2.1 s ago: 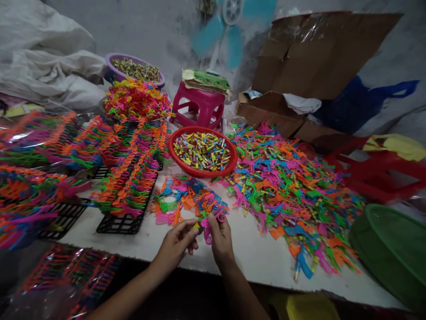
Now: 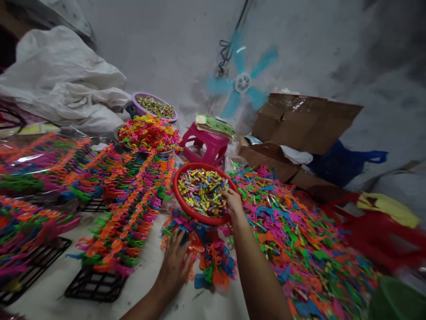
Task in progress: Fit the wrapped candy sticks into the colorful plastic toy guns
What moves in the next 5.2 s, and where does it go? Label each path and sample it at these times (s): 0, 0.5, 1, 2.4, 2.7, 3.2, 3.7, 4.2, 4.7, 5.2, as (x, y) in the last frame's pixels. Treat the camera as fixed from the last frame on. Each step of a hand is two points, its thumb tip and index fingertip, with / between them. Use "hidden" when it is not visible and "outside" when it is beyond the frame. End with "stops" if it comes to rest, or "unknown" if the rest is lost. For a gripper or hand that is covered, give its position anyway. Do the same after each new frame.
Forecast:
handful of wrapped candy sticks: (224, 189) (206, 282) (190, 287) outside (180, 317) (172, 315) (177, 304) (178, 307) (176, 294) (173, 296)
orange plastic toy gun: hidden hidden hidden hidden hidden (223, 282) (223, 285) (210, 312) (260, 255) hidden
left hand: (188, 253)/(193, 242) (205, 264)/(207, 256) (195, 275)/(195, 263) (197, 295)/(199, 297) (198, 309)/(195, 302) (188, 301)/(187, 300) (196, 305)/(192, 290) (201, 311)/(196, 293) (194, 295)/(191, 284) (193, 297)/(186, 287)
right hand: (220, 189)/(219, 189) (204, 254)/(202, 253) (188, 277)/(183, 277) (202, 272)/(199, 275) (191, 286)/(187, 289) (186, 315)/outside (215, 277)/(215, 287) (211, 292)/(212, 315) (264, 255)/(253, 262) (218, 247)/(215, 242)

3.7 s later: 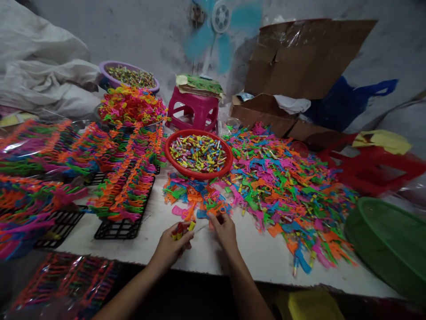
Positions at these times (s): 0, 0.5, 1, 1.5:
orange plastic toy gun: (217, 218) (204, 232) (245, 192) hidden
right hand: (209, 214)/(211, 220) (204, 221)/(207, 234) (248, 190)/(240, 198) (212, 195)/(209, 192)

